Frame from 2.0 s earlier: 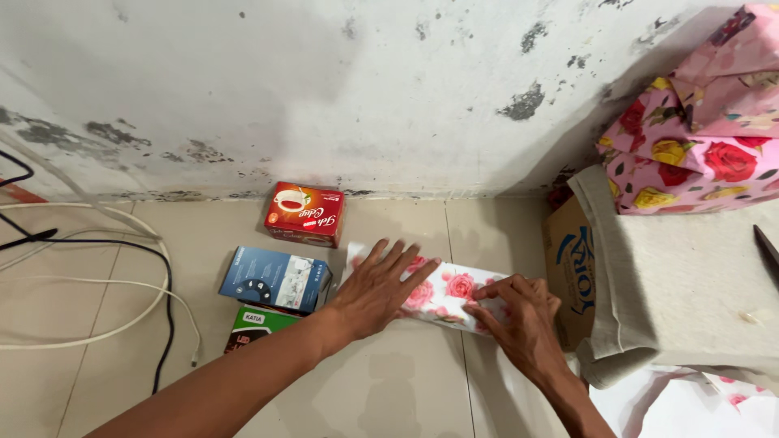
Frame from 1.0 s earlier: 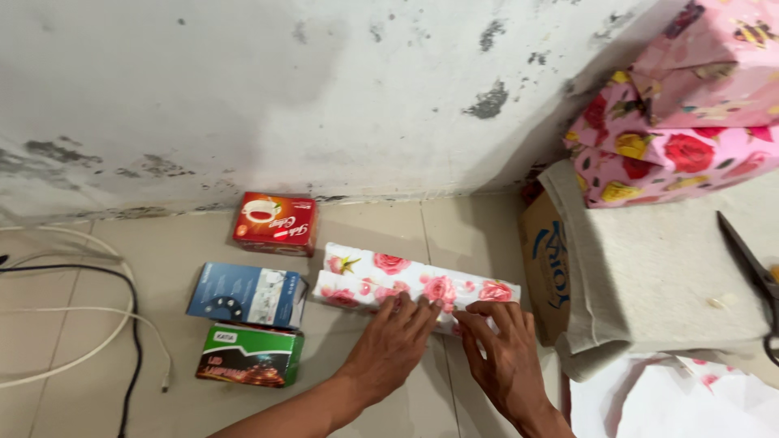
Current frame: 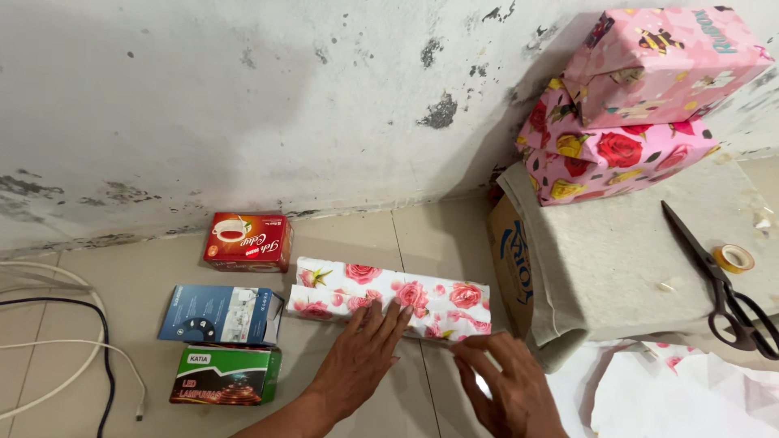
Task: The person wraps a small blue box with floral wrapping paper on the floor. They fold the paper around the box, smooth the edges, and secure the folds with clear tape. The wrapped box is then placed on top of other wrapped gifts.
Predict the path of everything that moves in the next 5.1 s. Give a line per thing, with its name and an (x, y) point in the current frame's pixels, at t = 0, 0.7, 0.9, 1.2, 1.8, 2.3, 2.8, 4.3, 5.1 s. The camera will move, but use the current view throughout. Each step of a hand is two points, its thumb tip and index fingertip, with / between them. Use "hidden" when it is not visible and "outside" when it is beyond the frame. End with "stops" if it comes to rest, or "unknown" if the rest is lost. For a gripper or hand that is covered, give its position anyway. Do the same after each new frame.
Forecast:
small piece of clear tape: hidden hidden hidden hidden outside (753, 219) outside (499, 267) (424, 300)
left hand: (396, 360)/(404, 311) (400, 362)/(406, 310) (392, 371)/(402, 320) (387, 377)/(401, 328) (390, 377)/(405, 331) (390, 378)/(405, 334) (389, 374)/(403, 330) (437, 327)/(433, 311) (375, 377)/(400, 336)
right hand: (459, 365)/(457, 349) outside outside outside outside (755, 225)/(762, 224) outside (518, 268)/(505, 267) (429, 307)/(429, 293)

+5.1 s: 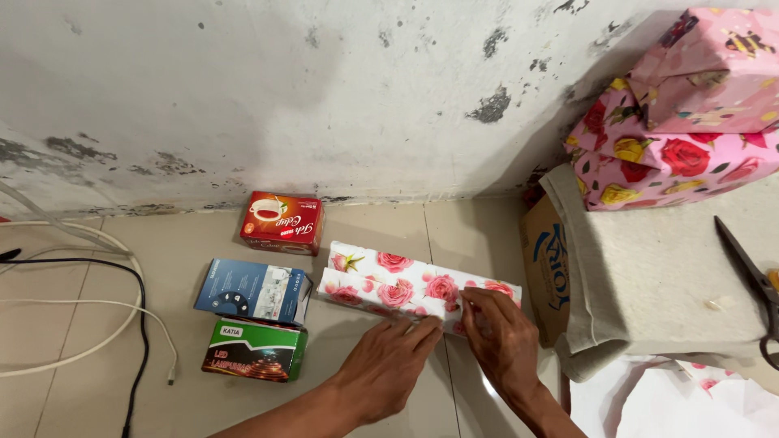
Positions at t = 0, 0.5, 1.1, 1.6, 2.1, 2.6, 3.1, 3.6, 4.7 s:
left hand: (403, 373)/(430, 334) (402, 355)/(433, 306) (397, 351)/(435, 301) (395, 353)/(434, 307) (386, 360)/(434, 310) (387, 360)/(434, 308) (385, 359)/(431, 307) (394, 356)/(438, 308) (396, 354)/(439, 308)
right hand: (464, 306)/(466, 293) (461, 312)/(461, 294) (457, 326)/(452, 301) (464, 331)/(454, 302) (468, 306)/(471, 286) (468, 303)/(469, 296) (456, 302)/(460, 295) (452, 305)/(455, 294) (466, 287)/(472, 280)

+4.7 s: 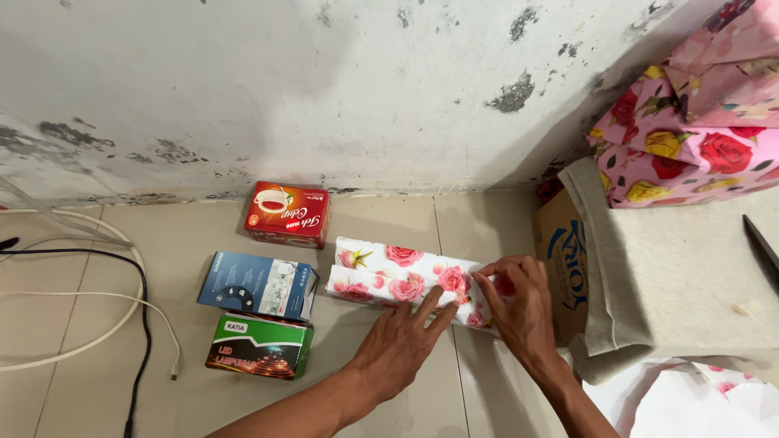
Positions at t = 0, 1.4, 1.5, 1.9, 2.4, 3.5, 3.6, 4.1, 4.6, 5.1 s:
box in white rose-print wrapping paper: (428, 281) (432, 275) (436, 273) (436, 276) (425, 280) (454, 254) (449, 249) (437, 202) (397, 204) (502, 230)
left hand: (404, 350)/(449, 303) (416, 339)/(433, 293) (437, 348)/(429, 311) (459, 341)/(433, 305) (431, 349)/(424, 322) (441, 292)/(413, 222) (457, 282)/(404, 223) (443, 234)/(405, 205) (444, 247)/(412, 203) (506, 354)/(486, 332)
right hand: (478, 281)/(484, 274) (456, 324)/(475, 275) (461, 323)/(477, 281) (454, 340)/(446, 331) (642, 232)/(646, 227) (662, 297)/(660, 283) (659, 288)/(664, 281) (586, 293)/(557, 229) (510, 279)/(489, 237) (597, 263)/(578, 250)

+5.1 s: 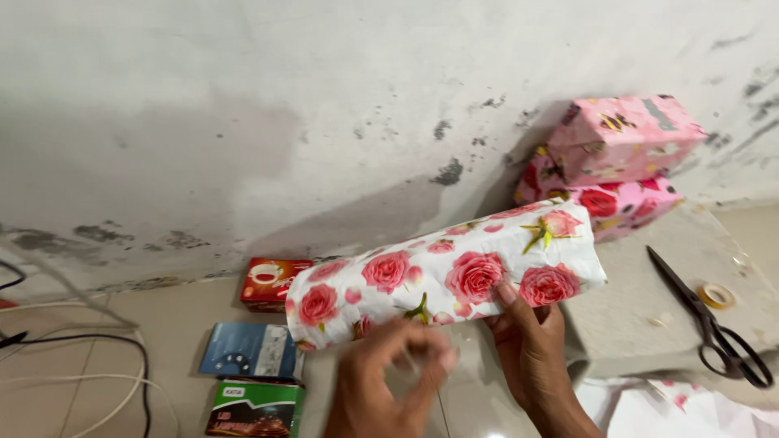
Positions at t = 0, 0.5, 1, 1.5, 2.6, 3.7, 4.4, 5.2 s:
box in white rose-print wrapping paper: (446, 273) (499, 296) (490, 282) (466, 292) (539, 292) (602, 302) (614, 278) (606, 289)
cloth-covered cardboard box: (627, 292) (627, 292) (627, 292) (621, 294) (669, 277) stops
left hand: (450, 362)/(439, 350) (522, 349)/(522, 246) (516, 330)/(520, 236) (492, 340)/(499, 245) (582, 326)/(588, 253) (600, 362)/(588, 247) (579, 352)/(565, 229) (560, 358)/(528, 234)
right hand: (512, 289)/(503, 282) (545, 334)/(545, 324) (764, 286)/outside (707, 241)/(729, 240) (684, 317)/(691, 295) (593, 352)/(616, 312) (643, 319)/(679, 254) (618, 337)/(658, 254)

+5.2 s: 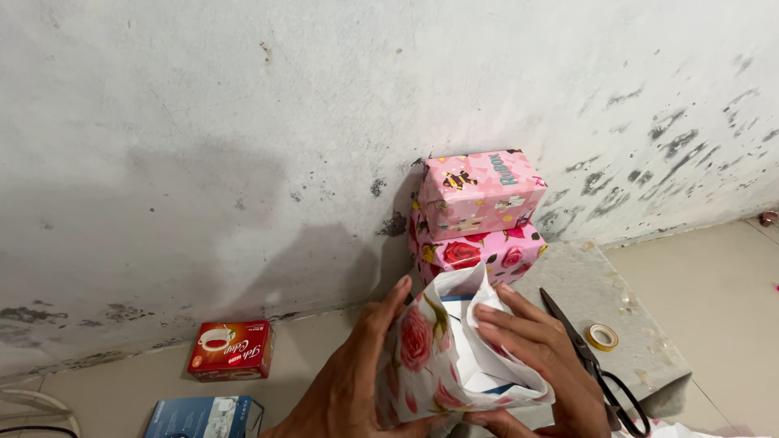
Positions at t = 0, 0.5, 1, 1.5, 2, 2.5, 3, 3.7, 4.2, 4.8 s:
box in white rose-print wrapping paper: (460, 355) (461, 349) (473, 325) (430, 311) (440, 350) (445, 346) (435, 339) (422, 332) (423, 332) (366, 307)
left hand: (428, 426)/(398, 300) (436, 425)/(422, 302) (433, 363)/(401, 277) (431, 371)/(387, 263) (427, 407)/(414, 287) (438, 399)/(401, 278) (414, 365)/(393, 264) (390, 332)/(383, 263) (383, 313)/(373, 260) (323, 274)/(343, 240)
right hand: (465, 406)/(489, 323) (497, 398)/(573, 272) (448, 367)/(548, 298) (391, 395)/(488, 314) (452, 385)/(482, 304) (441, 361)/(458, 330) (438, 373)/(468, 308) (404, 380)/(464, 298) (399, 381)/(446, 291) (365, 342)/(404, 247)

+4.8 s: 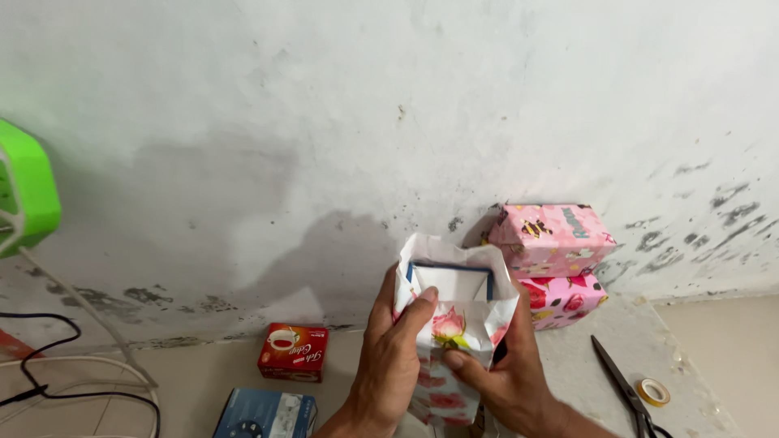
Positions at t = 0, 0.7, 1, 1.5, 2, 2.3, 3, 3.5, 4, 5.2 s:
box in white rose-print wrapping paper: (454, 322) (481, 329) (494, 332) (502, 363) (515, 368) (505, 368) (502, 369) (506, 371) (485, 374) (481, 370)
left hand: (427, 289)/(439, 261) (452, 283)/(446, 249) (509, 376)/(472, 253) (513, 415)/(485, 308) (535, 408)/(505, 320) (521, 407)/(494, 324) (518, 404)/(489, 323) (536, 412)/(498, 323) (563, 404)/(535, 319) (560, 420)/(548, 329)
right hand: (448, 353)/(486, 273) (480, 359)/(508, 297) (502, 377)/(521, 298) (506, 395)/(521, 356) (554, 424)/(607, 401) (504, 421)/(535, 374) (519, 422)/(530, 383) (548, 376)/(550, 381) (571, 382)/(571, 388) (579, 400)/(577, 410)

